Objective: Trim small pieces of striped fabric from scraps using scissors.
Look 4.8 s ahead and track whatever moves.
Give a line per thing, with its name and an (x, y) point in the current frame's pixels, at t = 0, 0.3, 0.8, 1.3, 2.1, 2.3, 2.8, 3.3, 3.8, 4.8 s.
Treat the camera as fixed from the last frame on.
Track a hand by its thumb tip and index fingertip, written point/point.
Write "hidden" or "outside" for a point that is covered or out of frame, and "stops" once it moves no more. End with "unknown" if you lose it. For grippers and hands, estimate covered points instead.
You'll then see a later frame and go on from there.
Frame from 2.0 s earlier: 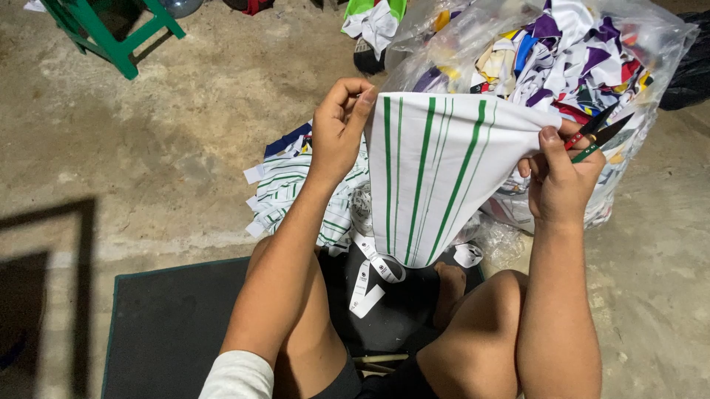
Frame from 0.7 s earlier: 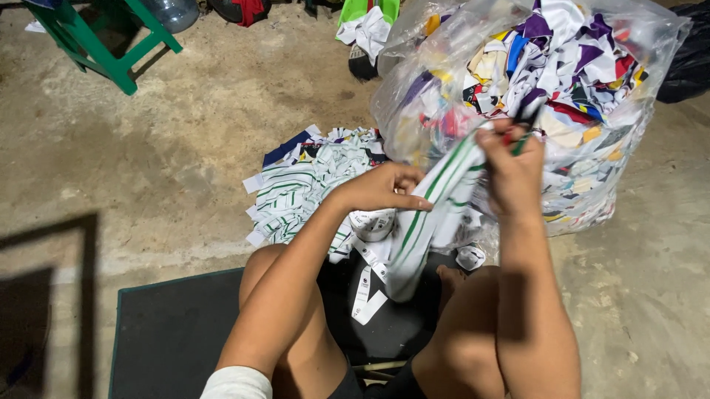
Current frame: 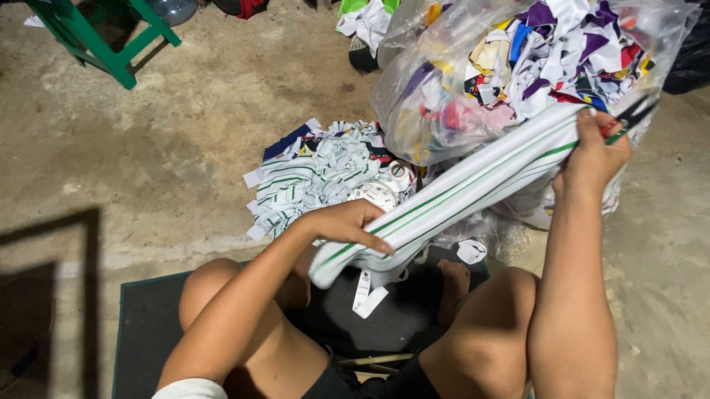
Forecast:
white fabric piece with green stripes: (455, 194) (458, 191) (414, 188) (354, 148) (407, 206) (390, 200) (393, 183) (407, 178) (405, 197) (421, 173)
red and green thread snips: (623, 120) (633, 124) (538, 119) (477, 129) (450, 130) (436, 141) (459, 137) (452, 138) (454, 150) (492, 144)
left hand: (387, 251)/(385, 245) (358, 251)/(336, 241) (353, 215)/(368, 212) (389, 124)/(373, 107) (430, 177)/(419, 150) (418, 176)/(406, 162) (388, 165)/(376, 157) (357, 146)/(362, 147) (379, 131)/(387, 139) (390, 149)/(392, 135)
right hand: (583, 113)/(595, 119) (595, 115)/(601, 123) (518, 116)/(524, 120) (443, 136)/(440, 128) (425, 131)/(438, 164) (403, 170)/(421, 158) (428, 157)/(430, 144) (421, 158)/(427, 149) (422, 171)/(434, 161) (469, 138)/(478, 152)

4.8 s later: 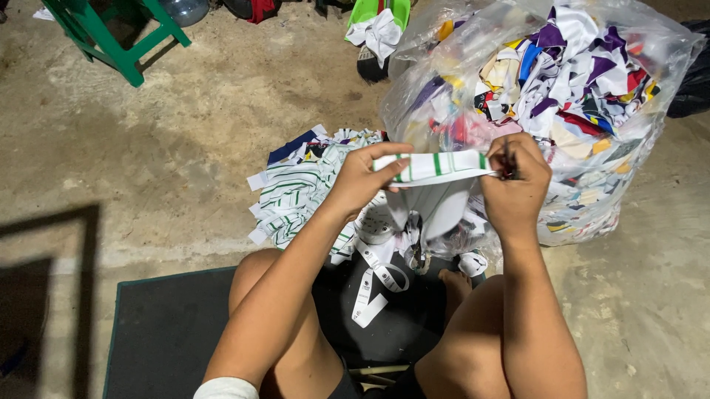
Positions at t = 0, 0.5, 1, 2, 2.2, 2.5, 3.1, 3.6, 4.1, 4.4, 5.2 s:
white fabric piece with green stripes: (435, 186) (428, 185) (403, 179) (398, 178) (394, 178) (403, 178) (411, 186) stops
red and green thread snips: (507, 162) (520, 153) (511, 186) (424, 206) (423, 206) (427, 206) (438, 205) stops
left hand: (404, 161)/(407, 147) (401, 158)/(403, 139) (393, 161)/(389, 130) (403, 173)/(400, 145) (395, 165)/(388, 136) (410, 180)/(407, 152) (416, 182)/(411, 150) stops
right hand: (484, 154)/(493, 169) (484, 152)/(498, 168) (457, 196)/(492, 171) (435, 214)/(406, 210) (435, 216)/(405, 209) (438, 213)/(408, 208) (448, 210)/(420, 212) stops

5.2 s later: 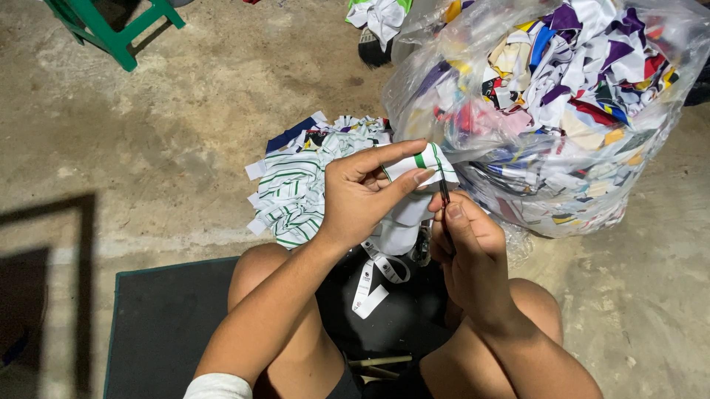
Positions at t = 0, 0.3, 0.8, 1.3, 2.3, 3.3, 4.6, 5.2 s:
white fabric piece with green stripes: (419, 183) (421, 183) (421, 183) (405, 172) (461, 191) (457, 194) (417, 159) (433, 165)
red and green thread snips: (445, 197) (445, 197) (446, 197) (457, 213) (542, 172) (537, 169) (454, 205) (459, 196)
left hand: (426, 176)/(419, 140) (426, 175)/(419, 142) (427, 177)/(420, 144) (406, 160)/(395, 123) (450, 160)/(458, 142) (455, 160)/(455, 146) (432, 168)/(396, 79) (442, 172)/(410, 85)
right hand: (451, 202)/(429, 208) (451, 204)/(429, 209) (451, 205)/(430, 214) (472, 199)/(431, 207) (490, 166)/(497, 185) (484, 168)/(491, 189) (468, 194)/(423, 202) (473, 193)/(441, 205)

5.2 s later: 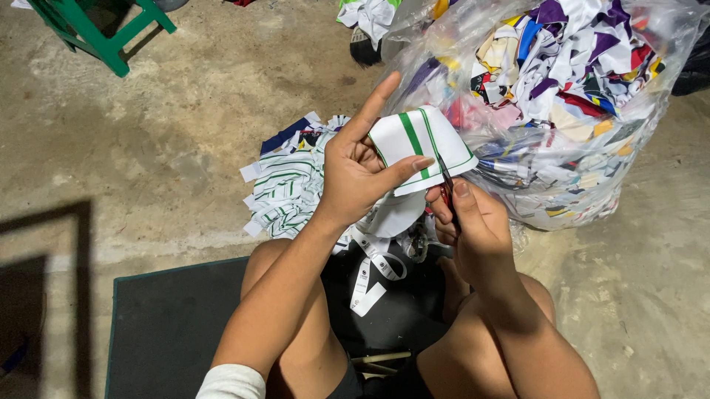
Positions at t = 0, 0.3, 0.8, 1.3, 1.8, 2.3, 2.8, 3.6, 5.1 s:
left hand: (428, 163)/(394, 79) (428, 162)/(394, 80) (428, 162)/(393, 78) (426, 162)/(391, 79) (419, 155)/(379, 73) (435, 175)/(406, 83) (437, 174)/(408, 85) (439, 176)/(412, 88) (435, 171)/(401, 83)
right hand: (460, 184)/(430, 198) (459, 185)/(432, 200) (459, 184)/(435, 204) (458, 186)/(437, 206) (459, 187)/(431, 200) (462, 185)/(435, 201) (464, 184)/(441, 203) (465, 185)/(454, 209) (465, 185)/(440, 203)

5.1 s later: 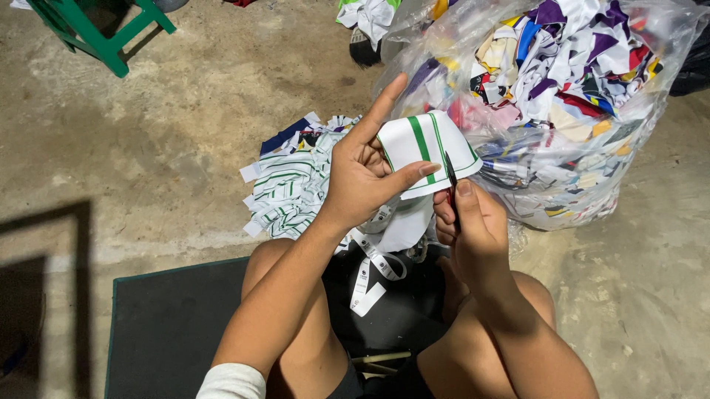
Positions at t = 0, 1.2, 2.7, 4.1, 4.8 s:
white fabric piece with green stripes: (424, 160) (426, 162) (435, 167) (443, 203) (402, 172)
red and green thread snips: (453, 183) (454, 182) (487, 178) (502, 155) (429, 199)
left hand: (434, 170)/(400, 83) (436, 171)/(404, 83) (455, 170)/(448, 113) (443, 171)/(432, 212) (403, 125)/(406, 125)
right hand: (464, 184)/(440, 202) (464, 183)/(442, 202) (497, 162)/(458, 168) (473, 162)/(474, 160) (430, 206)/(430, 194)

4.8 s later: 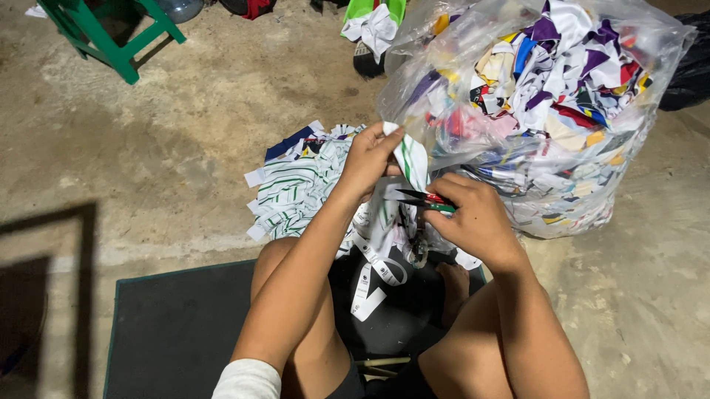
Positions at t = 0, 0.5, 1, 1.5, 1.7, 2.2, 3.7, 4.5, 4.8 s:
white fabric piece with green stripes: (402, 175) (395, 143) (425, 177) (420, 185) (419, 181) (418, 181) (394, 176) (395, 168) (398, 167)
red and green thread snips: (427, 201) (473, 168) (495, 156) (483, 154) (480, 158) (484, 162) (431, 190) stops
left hand: (403, 131)/(405, 131) (420, 139)/(413, 121) (432, 155)/(418, 149) (425, 160)/(417, 133) (428, 160)/(424, 136) (422, 162)/(415, 131) (387, 157)/(376, 129) (396, 159)/(380, 134) (401, 161)/(386, 134)
right hand: (428, 208)/(427, 196) (441, 176)/(442, 162) (452, 162)/(461, 153) (444, 171)/(453, 148) (437, 176)/(450, 145) (443, 178)/(453, 153) (459, 194)/(433, 196) (443, 191)/(417, 205) (446, 190)/(416, 198)

